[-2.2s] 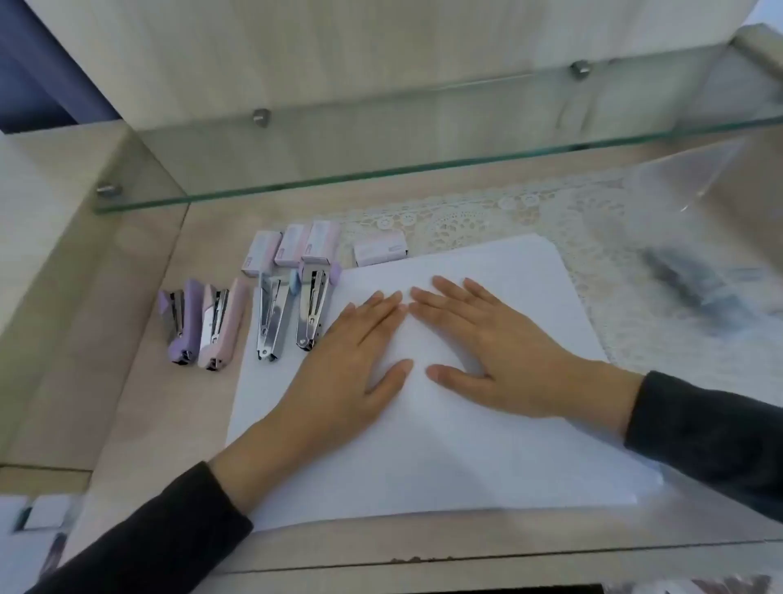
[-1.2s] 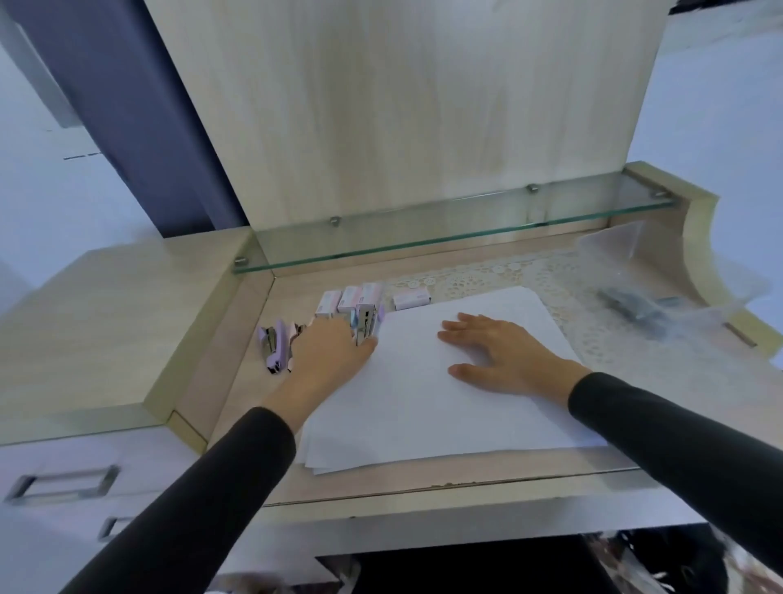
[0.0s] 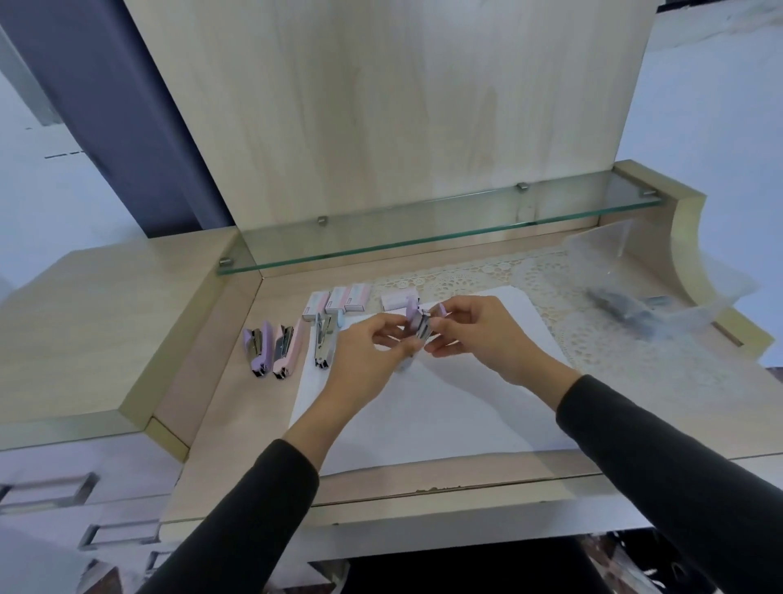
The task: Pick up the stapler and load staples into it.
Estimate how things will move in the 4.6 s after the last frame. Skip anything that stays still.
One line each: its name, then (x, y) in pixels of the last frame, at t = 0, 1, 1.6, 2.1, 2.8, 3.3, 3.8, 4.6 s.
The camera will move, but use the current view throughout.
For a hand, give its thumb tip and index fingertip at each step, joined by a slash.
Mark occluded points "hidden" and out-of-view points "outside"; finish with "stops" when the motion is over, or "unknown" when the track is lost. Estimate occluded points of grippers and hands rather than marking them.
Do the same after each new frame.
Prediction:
metal stapler with lilac tips: (420, 325) (425, 337) (419, 350) (410, 358) (421, 357) (425, 358) (419, 359) (418, 352)
left hand: (423, 336)/(414, 319) (421, 326)/(420, 319) (396, 333)/(395, 321) (369, 372)/(360, 360) (430, 353)/(455, 348) (428, 352)/(447, 349) (443, 356)/(432, 356) (408, 357)/(408, 345)
right hand: (431, 321)/(426, 321) (443, 325)/(442, 325) (460, 339)/(456, 332) (472, 351)/(461, 339) (467, 355)/(464, 345) (470, 358)/(464, 348) (472, 361)/(468, 351) (470, 351)/(464, 341)

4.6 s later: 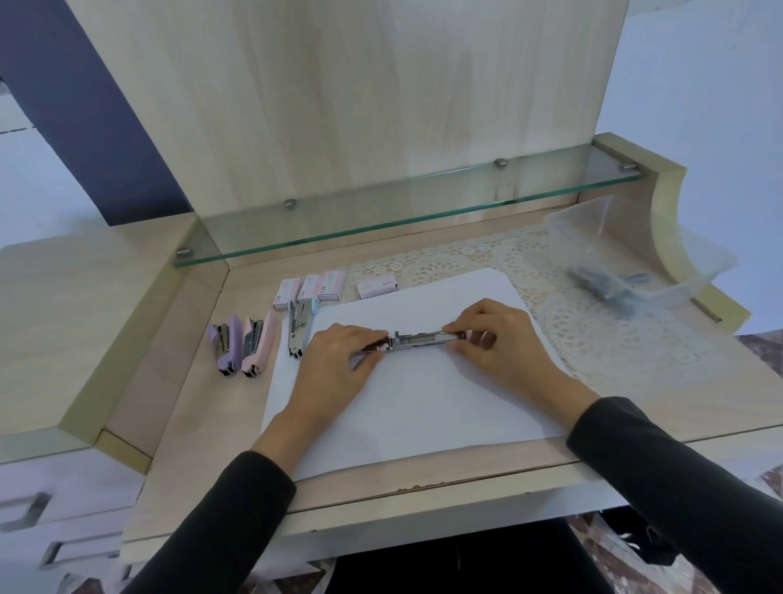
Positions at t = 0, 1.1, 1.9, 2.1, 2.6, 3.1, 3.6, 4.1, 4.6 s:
short dark staple strip: hidden hidden hidden hidden hidden (398, 336) (398, 336) (401, 333) (496, 271)
left hand: (387, 348)/(386, 334) (381, 350)/(384, 339) (374, 348)/(378, 341) (371, 351)/(376, 340) (372, 351)/(377, 338) (370, 351)/(376, 337) (372, 350)/(377, 337) (376, 350)/(377, 335) (382, 336)/(382, 323)
right hand: (451, 338)/(445, 328) (431, 346)/(423, 344) (436, 343)/(420, 336) (436, 339)/(420, 337) (414, 344)/(410, 342) (414, 345)/(411, 344) (421, 345)/(417, 345) (417, 338)/(413, 339) (502, 269)/(495, 269)

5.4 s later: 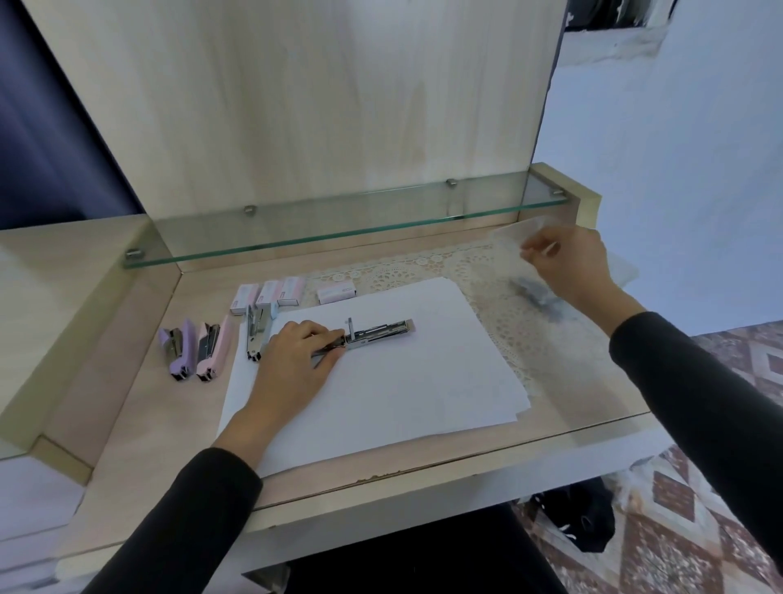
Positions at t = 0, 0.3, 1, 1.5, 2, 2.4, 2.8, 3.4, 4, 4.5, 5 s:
small pink staple box: (335, 291) (335, 291) (335, 291) (340, 285) (340, 295) (340, 306) (340, 309) (338, 311) (334, 313) (334, 306) (335, 312)
left hand: (338, 349)/(340, 333) (341, 347)/(343, 335) (323, 279)/(321, 262) (338, 294)/(336, 274) (334, 302)/(336, 285) (334, 314)/(336, 297) (338, 319)/(339, 295) (335, 320)/(334, 300) (329, 321)/(329, 301) (329, 316)/(328, 294) (333, 320)/(332, 299)
right hand: (526, 246)/(523, 248) (424, 306)/(420, 283) (389, 322)/(388, 315) (371, 300)/(369, 296) (348, 300)/(350, 278) (358, 316)/(350, 292) (366, 313)/(355, 299) (366, 316)/(367, 304) (380, 311)/(374, 312) (360, 306)/(356, 297) (364, 311)/(360, 299)

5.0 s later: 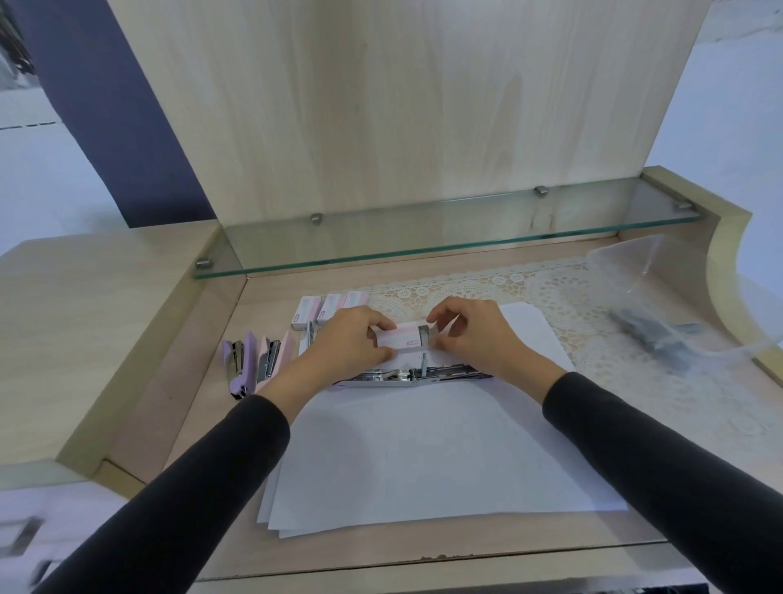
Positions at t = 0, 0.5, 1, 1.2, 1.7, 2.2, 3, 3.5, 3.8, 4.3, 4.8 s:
shiny silver staple strip: hidden hidden hidden hidden hidden hidden hidden (432, 342) (443, 330) hidden hidden
right hand: (431, 338)/(428, 324) (427, 345)/(426, 323) (424, 347)/(421, 326) (428, 334)/(437, 342) (437, 337)/(425, 338) (440, 352)/(439, 349) (441, 336)/(429, 341) (445, 341)/(438, 340) (449, 329)/(437, 327) (455, 331)/(440, 337) (429, 342)/(422, 336)

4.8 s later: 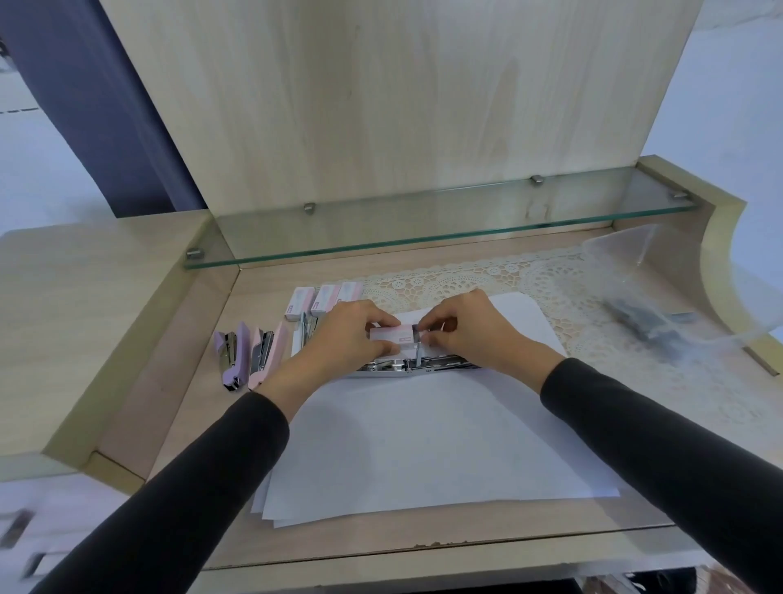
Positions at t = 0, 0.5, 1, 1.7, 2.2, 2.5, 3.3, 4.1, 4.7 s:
small pink staple box: (393, 334) (395, 331) (400, 328) (393, 300) (411, 290) (408, 299) (409, 304) (388, 294) (384, 299)
shiny silver staple strip: hidden hidden hidden (442, 308) hidden hidden hidden (460, 312) (462, 322)
left hand: (401, 344)/(398, 318) (401, 339)/(400, 314) (409, 332)/(408, 307) (393, 301)/(393, 279) (416, 297)/(413, 272) (416, 306)/(414, 281) (420, 311)/(418, 283) (396, 292)/(395, 280) (410, 372)/(406, 354)
right hand: (424, 332)/(416, 326) (420, 335)/(414, 330) (423, 325)/(417, 318) (449, 308)/(433, 300) (443, 288)/(440, 299) (433, 288)/(432, 304) (428, 295)/(430, 306) (459, 303)/(453, 284) (469, 323)/(454, 319)

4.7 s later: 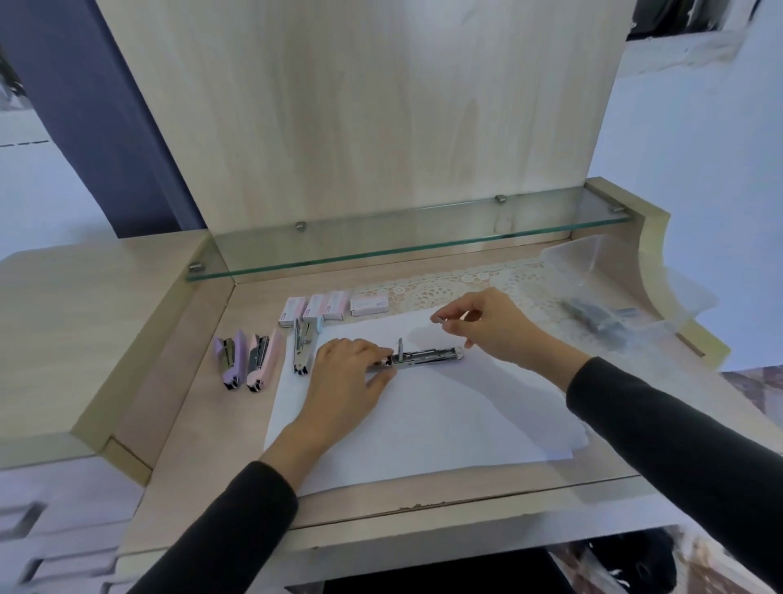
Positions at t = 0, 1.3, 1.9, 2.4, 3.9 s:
shiny silver staple strip: (438, 320) (424, 362) hidden hidden hidden
left hand: (393, 366)/(390, 352) (391, 375)/(392, 368) (390, 376)/(393, 369) (391, 377)/(393, 369) (391, 373)/(415, 368)
right hand: (444, 320)/(431, 318) (426, 364)/(417, 358) (429, 373)/(426, 371) (444, 368)/(434, 357) (446, 370)/(439, 357)

